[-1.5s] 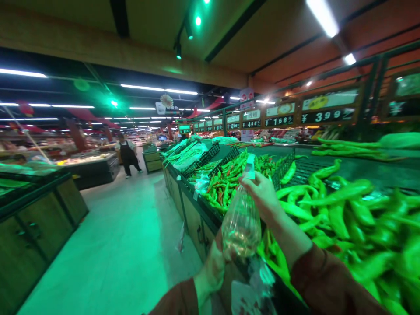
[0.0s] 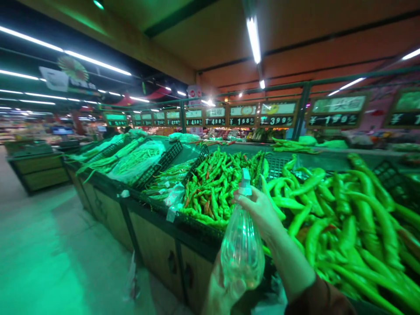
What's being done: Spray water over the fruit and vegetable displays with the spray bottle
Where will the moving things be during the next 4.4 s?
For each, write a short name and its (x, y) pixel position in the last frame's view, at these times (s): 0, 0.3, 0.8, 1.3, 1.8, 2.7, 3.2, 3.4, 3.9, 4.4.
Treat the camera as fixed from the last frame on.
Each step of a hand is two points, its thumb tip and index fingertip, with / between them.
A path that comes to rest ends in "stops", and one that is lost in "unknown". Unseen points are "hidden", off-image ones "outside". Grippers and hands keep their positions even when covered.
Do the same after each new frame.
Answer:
clear plastic spray bottle: (243, 239) (251, 227) (257, 208) (254, 202) (215, 199) (188, 203) (196, 207) (201, 209) (213, 213) (214, 214)
left hand: (239, 283)/(233, 249) (247, 262)/(239, 236) (255, 235)/(248, 218) (249, 222)/(245, 211) (208, 220)/(212, 208) (183, 226)/(191, 215) (188, 230)/(198, 218) (193, 233)/(204, 220) (203, 236)/(215, 220) (203, 239)/(216, 222)
right hand: (233, 194)/(236, 193) (243, 186)/(246, 186) (250, 174)/(252, 176) (251, 170)/(253, 173) (215, 169)/(219, 172) (181, 177)/(188, 176) (192, 178)/(198, 178) (200, 178)/(206, 180) (216, 179)/(223, 182) (215, 180)/(222, 183)

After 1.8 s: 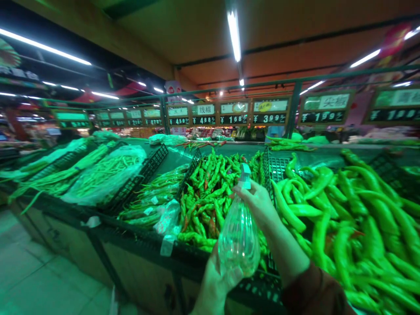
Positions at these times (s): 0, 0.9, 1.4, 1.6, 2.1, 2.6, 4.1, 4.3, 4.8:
clear plastic spray bottle: (240, 229) (200, 242) (213, 246) (221, 249) (243, 254) (244, 256) (240, 253) (238, 252) (232, 246)
left hand: (239, 269)/(233, 240) (199, 287)/(203, 256) (209, 292)/(214, 257) (219, 297)/(223, 259) (239, 304)/(242, 259) (240, 309)/(242, 261) (237, 307)/(241, 260) (235, 305)/(239, 260) (230, 299)/(235, 255)
right hand: (233, 186)/(236, 188) (185, 203)/(193, 198) (201, 202)/(208, 198) (213, 201)/(219, 201) (237, 200)/(243, 201) (236, 202)/(242, 203) (231, 204)/(237, 204) (230, 203)/(236, 204) (224, 199)/(229, 200)

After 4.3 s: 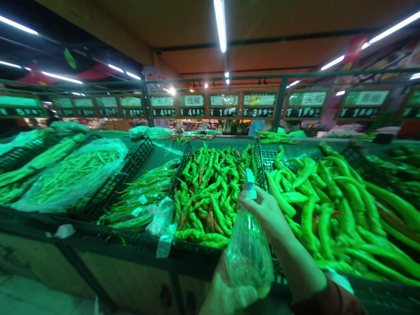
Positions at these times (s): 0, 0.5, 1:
clear plastic spray bottle: (249, 244) (242, 239) (230, 239)
left hand: (253, 297)/(248, 251) (248, 292)/(244, 247) (238, 294)/(231, 244)
right hand: (237, 196)/(241, 197) (230, 192)/(234, 193) (216, 193)/(219, 191)

